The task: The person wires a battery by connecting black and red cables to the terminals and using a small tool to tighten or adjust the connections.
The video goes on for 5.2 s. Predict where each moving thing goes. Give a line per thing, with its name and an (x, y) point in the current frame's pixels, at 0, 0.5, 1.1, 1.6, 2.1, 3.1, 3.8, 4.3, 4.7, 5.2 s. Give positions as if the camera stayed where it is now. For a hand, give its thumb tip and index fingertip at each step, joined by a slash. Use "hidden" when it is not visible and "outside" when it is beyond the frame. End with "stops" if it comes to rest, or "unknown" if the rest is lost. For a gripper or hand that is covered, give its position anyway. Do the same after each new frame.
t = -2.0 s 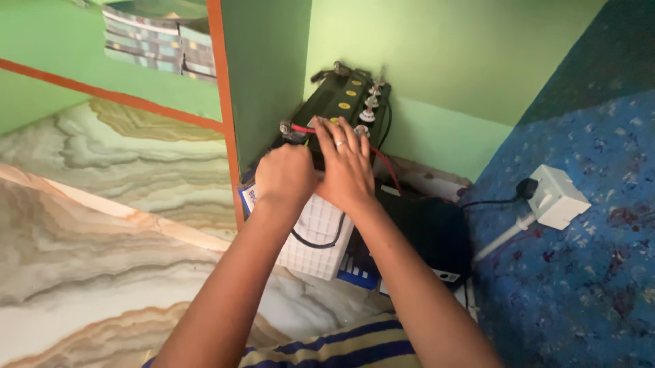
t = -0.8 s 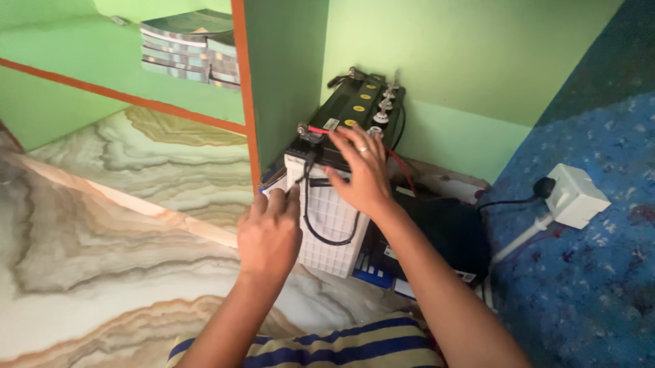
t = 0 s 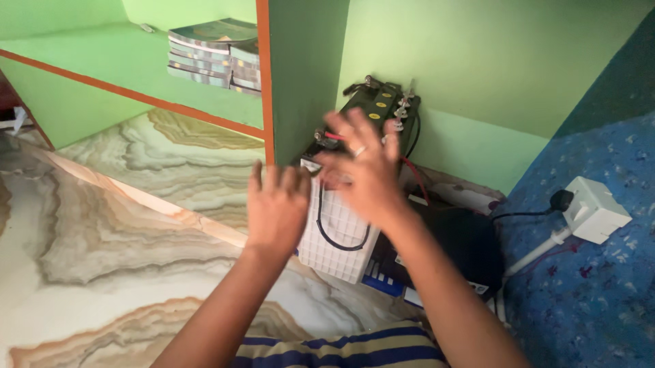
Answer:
green and black toothbrush: (291, 160) (277, 147) (300, 156) (321, 170) (273, 231) (319, 309) (307, 333) (317, 263) (247, 237) (227, 315)
left hand: (299, 187)/(298, 168) (266, 170)/(273, 154) (289, 166)/(289, 167) (306, 189)/(310, 174) (280, 241)/(272, 241) (331, 316)/(330, 323) (322, 334)/(314, 339) (316, 276)/(308, 268) (262, 235)/(256, 239) (231, 303)/(241, 306)
right hand: (316, 186)/(314, 167) (369, 127)/(384, 110) (369, 129)/(387, 110) (370, 132)/(389, 113) (365, 133)/(382, 118) (366, 130)/(377, 129) stops

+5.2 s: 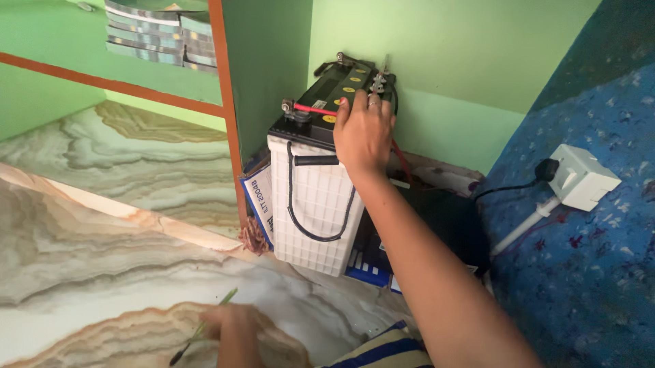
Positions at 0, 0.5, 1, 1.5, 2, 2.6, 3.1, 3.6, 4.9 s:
green and black toothbrush: (203, 326) (206, 305) (273, 283) (187, 250) (274, 160) (238, 143) (280, 156) (319, 176) (383, 189)
left hand: (206, 313)/(218, 315) (212, 295)/(211, 303) (273, 296)/(272, 297) (205, 238)/(196, 245) (267, 166)/(262, 158) (218, 171)/(221, 161) (252, 174)/(255, 165) (308, 195)/(306, 185) (348, 148)/(346, 132)
right hand: (344, 99)/(356, 99) (325, 156)/(323, 138) (281, 311)/(274, 292) (289, 318)/(282, 298) (359, 187)/(370, 159) (346, 211)/(377, 168) (347, 212)/(376, 168) (348, 203)/(371, 166) (381, 203)/(387, 176)

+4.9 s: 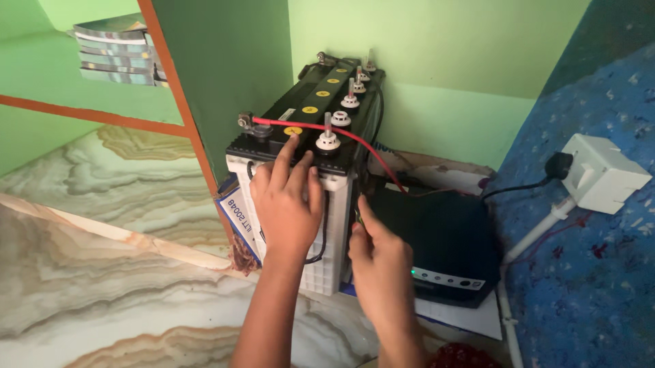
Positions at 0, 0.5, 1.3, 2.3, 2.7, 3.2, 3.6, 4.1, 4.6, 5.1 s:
green and black toothbrush: (359, 215) (370, 218) (380, 215) (383, 211) (365, 212) (346, 207) (352, 206) (365, 206) (404, 210) (375, 210)
black rope battery handle: (250, 170) (250, 170) (257, 181) (269, 187) (281, 179) (280, 178) (283, 178) (285, 178) (289, 177) (293, 179)
left hand: (312, 171)/(309, 153) (312, 177)/(307, 156) (298, 207)/(299, 174) (305, 199)/(295, 184) (301, 193)/(293, 179) (298, 191)/(290, 176) (298, 194)/(294, 179) (301, 195)/(299, 179) stops
right hand: (356, 231)/(364, 199) (370, 237)/(372, 205) (395, 232)/(381, 201) (399, 231)/(387, 210) (387, 236)/(373, 209) (373, 235)/(359, 205) (376, 230)/(364, 204) (383, 228)/(370, 204) (419, 228)/(405, 204) (397, 237)/(381, 208)

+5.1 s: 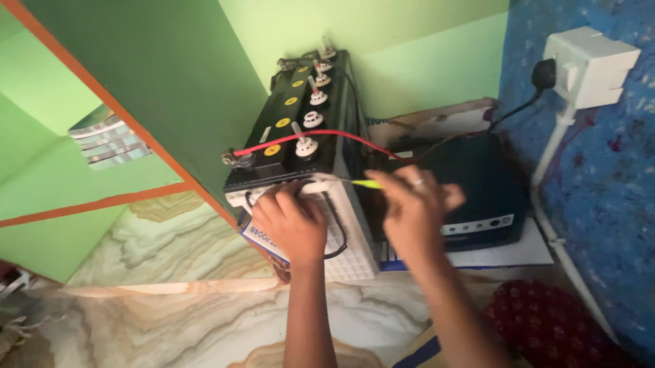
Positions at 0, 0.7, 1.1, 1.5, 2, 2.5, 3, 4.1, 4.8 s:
green and black toothbrush: (368, 184) (395, 168) (349, 198) (351, 212) (361, 115) (361, 119) (358, 137) (367, 141) (355, 186)
black rope battery handle: (281, 188) (282, 187) (280, 189) (285, 203) (268, 206) stops
left hand: (302, 197)/(293, 184) (302, 197)/(295, 182) (299, 197)/(292, 183) (322, 230)/(293, 200) (416, 297)/(423, 291) (363, 263)/(376, 252) (301, 294)/(285, 246) outside/(437, 360) (337, 253)/(306, 232)
right hand: (399, 199)/(373, 180) (409, 181)/(391, 167) (359, 217)/(356, 185) (358, 233)/(355, 203) (356, 142)/(364, 115) (356, 135)/(364, 109) (357, 156)/(363, 124) (370, 162)/(373, 137) (365, 238)/(364, 210)

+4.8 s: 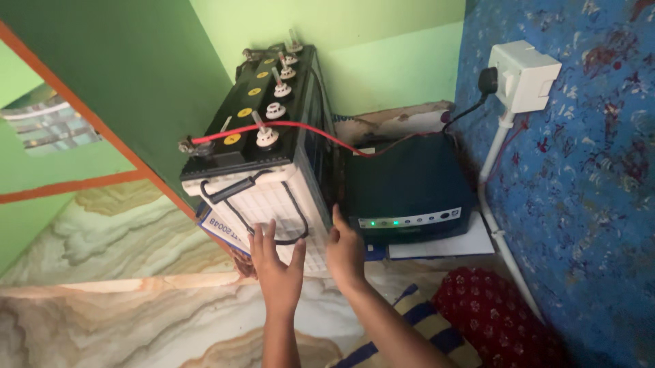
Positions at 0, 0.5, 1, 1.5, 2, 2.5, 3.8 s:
green and black toothbrush: (323, 179) (314, 208) (324, 214) (317, 207) (316, 217) (317, 217) (318, 209)
left hand: (302, 243)/(273, 222) (299, 243)/(273, 222) (297, 242)/(274, 224) (295, 241)/(264, 223) (292, 244)/(265, 227) (291, 244)/(263, 224) (275, 243)/(262, 228)
right hand: (331, 230)/(331, 203) (314, 228)/(314, 199) (323, 220)/(324, 197) (320, 228)/(319, 202) (310, 229)/(315, 196) (317, 229)/(322, 201) (317, 227)/(321, 200)

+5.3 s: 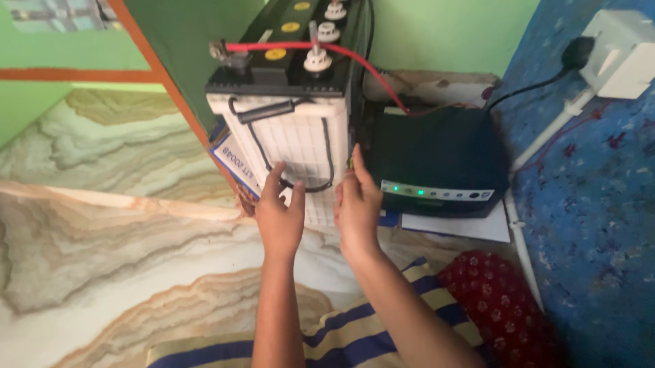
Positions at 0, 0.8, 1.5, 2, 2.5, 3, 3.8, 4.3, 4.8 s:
green and black toothbrush: (351, 164) (311, 162) (350, 89) (379, 95) (363, 101) (391, 112) (358, 137) (364, 142) (373, 144)
left hand: (300, 182)/(280, 162) (295, 182)/(281, 164) (293, 184)/(278, 164) (297, 187)/(280, 167) (303, 188)/(288, 167) (303, 190)/(289, 170) (301, 188)/(287, 169) (297, 187)/(285, 167) (269, 177)/(261, 168)
right hand: (350, 175)/(359, 148) (317, 190)/(315, 149) (379, 82)/(340, 74) (408, 96)/(367, 90) (395, 111)/(347, 92) (413, 123)/(382, 104) (364, 148)/(362, 120) (375, 160)/(368, 131) (373, 174)/(379, 129)

